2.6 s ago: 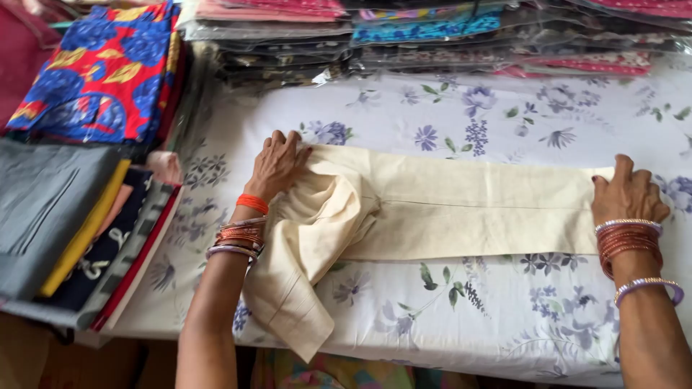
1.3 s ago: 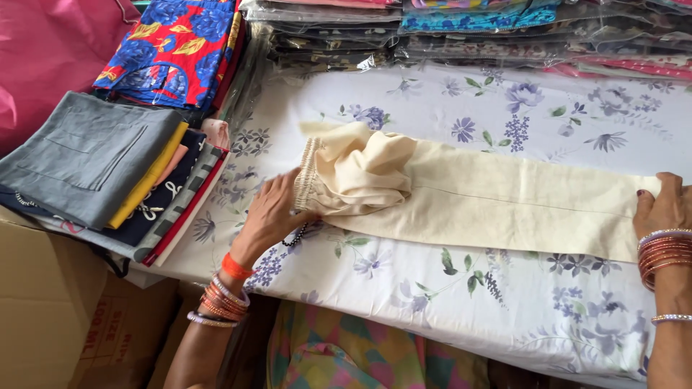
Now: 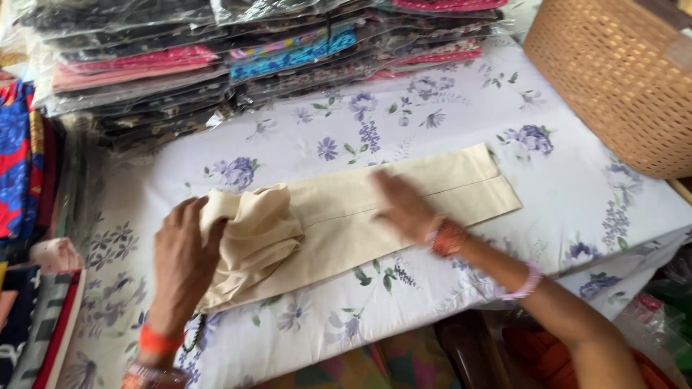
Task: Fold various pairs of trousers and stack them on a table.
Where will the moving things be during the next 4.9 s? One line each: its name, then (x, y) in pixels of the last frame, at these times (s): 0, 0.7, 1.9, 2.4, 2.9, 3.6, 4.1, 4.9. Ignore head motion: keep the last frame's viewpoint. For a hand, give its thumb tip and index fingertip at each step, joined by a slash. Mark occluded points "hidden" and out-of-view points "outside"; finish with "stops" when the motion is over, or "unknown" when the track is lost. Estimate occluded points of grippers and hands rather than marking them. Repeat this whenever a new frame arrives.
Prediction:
cream cargo trousers: (346, 221) (355, 214) (359, 220) (334, 225) (342, 221) (359, 224) (359, 211) (352, 213)
left hand: (223, 221)/(202, 198) (261, 227)/(256, 198) (262, 226)/(254, 201) (259, 228)/(251, 203) (253, 229)/(246, 200) (182, 232)/(179, 221) (186, 227)/(186, 214) (210, 240)/(188, 210)
right hand: (375, 218)/(376, 175) (474, 163)/(488, 137) (475, 143)/(491, 123) (344, 259)/(336, 218) (489, 187)/(499, 159) (343, 217)/(329, 206) (215, 239)/(199, 226) (503, 135)/(505, 129)

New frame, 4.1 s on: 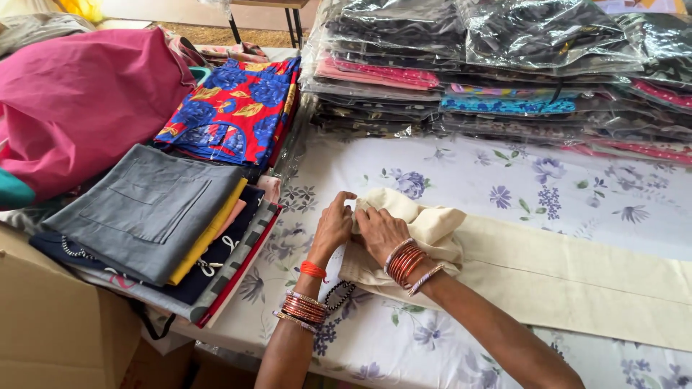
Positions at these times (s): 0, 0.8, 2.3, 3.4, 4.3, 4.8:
cream cargo trousers: (514, 270) (500, 268) (515, 274) (513, 271) (499, 269) (506, 276)
left hand: (349, 210)/(352, 199) (363, 229)/(359, 197) (393, 217)/(393, 212) (492, 255)/(477, 221) (404, 227)/(396, 193) (419, 313)/(430, 267)
right hand: (369, 230)/(363, 214) outside (685, 302)/outside (472, 270)/(478, 228) (659, 269)/outside (558, 307)/(572, 268)

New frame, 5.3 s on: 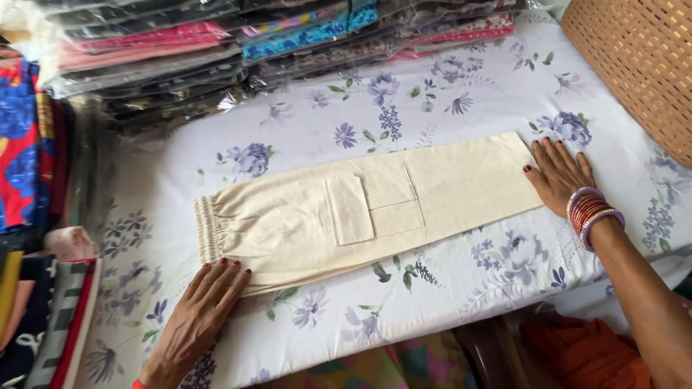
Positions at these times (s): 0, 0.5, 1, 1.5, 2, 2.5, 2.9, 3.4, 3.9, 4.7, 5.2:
cream cargo trousers: (373, 207) (381, 194) (366, 259) (360, 209) (359, 206) (362, 209) (355, 211) (355, 197) (360, 206) (353, 198) (355, 205)
left hand: (230, 299)/(246, 266) (196, 241)/(196, 216) (70, 274)/(83, 252) (207, 190)/(200, 190) (206, 187)/(203, 183) (349, 196)/(330, 168) (243, 211)/(217, 180) (269, 202)/(254, 175) (252, 263)/(238, 230) (335, 181)/(316, 148) (229, 187)/(213, 164)
right hand: (528, 170)/(537, 140) (460, 219)/(456, 187) (595, 157)/(598, 148) (497, 143)/(503, 140) (495, 143)/(502, 140) (358, 201)/(353, 165) (459, 155)/(467, 125) (454, 151)/(475, 116) (393, 220)/(393, 179) (335, 206)/(323, 188) (497, 129)/(509, 104)

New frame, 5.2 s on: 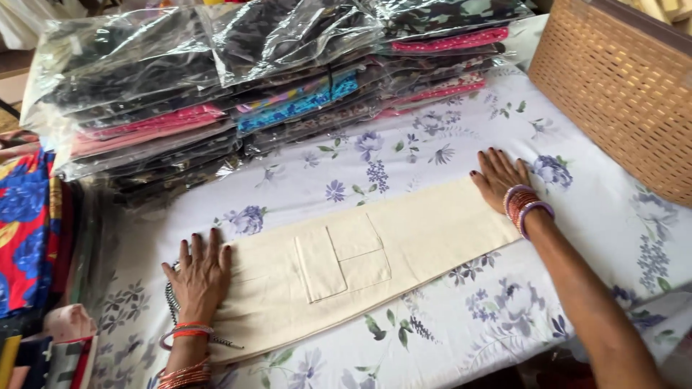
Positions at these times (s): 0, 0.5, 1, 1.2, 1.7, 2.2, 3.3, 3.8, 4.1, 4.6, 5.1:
cream cargo trousers: (348, 257) (347, 260) (344, 266) (341, 267) (342, 263) (345, 260) (346, 267) (339, 268) stops
left hand: (227, 249)/(212, 228) (232, 244)/(224, 219) (499, 256)/(494, 233) (522, 256)/(499, 226) (416, 200)/(415, 198) (172, 290)/(144, 286) (348, 259)/(336, 253) (301, 255)/(295, 248) (295, 260)/(301, 238) (335, 284)/(328, 271) (342, 281)/(335, 278)
right hand: (475, 174)/(483, 150) (486, 182)/(491, 184) (479, 198)/(506, 204) (476, 194)/(503, 204) (477, 181)/(484, 197) (439, 203)/(444, 176) (457, 203)/(472, 175) (323, 243)/(308, 217) (311, 217)/(317, 185) (310, 267)/(298, 251) (208, 264)/(183, 245)

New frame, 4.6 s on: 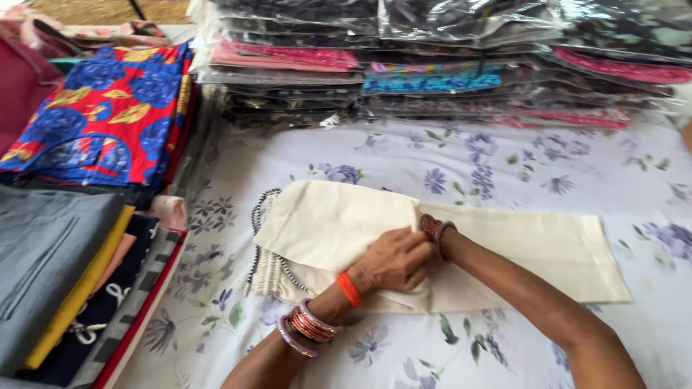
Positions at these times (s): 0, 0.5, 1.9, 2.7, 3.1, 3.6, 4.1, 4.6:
left hand: (427, 269)/(426, 254) (434, 269)/(429, 263) (402, 213)/(417, 218) (389, 204)/(391, 214) (383, 206)/(384, 217) (266, 215)/(249, 212) (286, 216)/(269, 214) (552, 249)/(552, 225)
right hand: (383, 241)/(375, 220) (292, 200)/(275, 173) (308, 369)/(284, 324) (551, 240)/(571, 211) (575, 235)/(598, 211) unknown

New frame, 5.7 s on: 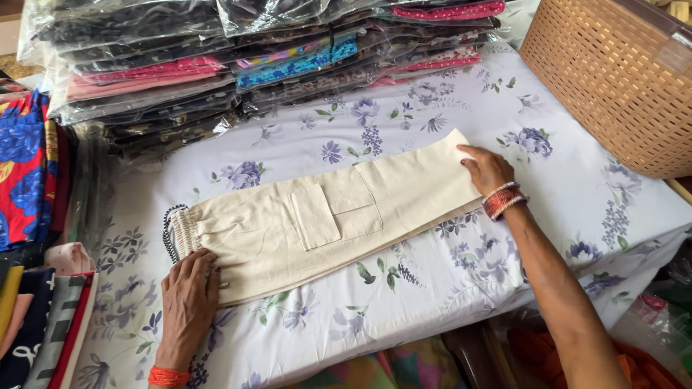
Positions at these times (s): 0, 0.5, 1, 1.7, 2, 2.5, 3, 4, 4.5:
left hand: (216, 272)/(211, 257) (213, 271)/(210, 257) (213, 271)/(209, 256) (267, 256)/(262, 232) (267, 253)/(262, 230) (267, 252)/(262, 229) (266, 251)/(262, 229) (265, 251)/(260, 228) (261, 253)/(256, 229)
right hand: (463, 160)/(459, 144) (471, 163)/(471, 147) (481, 162)/(481, 150) (491, 190)/(490, 182) (499, 199)/(497, 192) (499, 197)/(495, 193) (506, 195)/(499, 187) (394, 202)/(396, 164) (451, 158)/(464, 132)

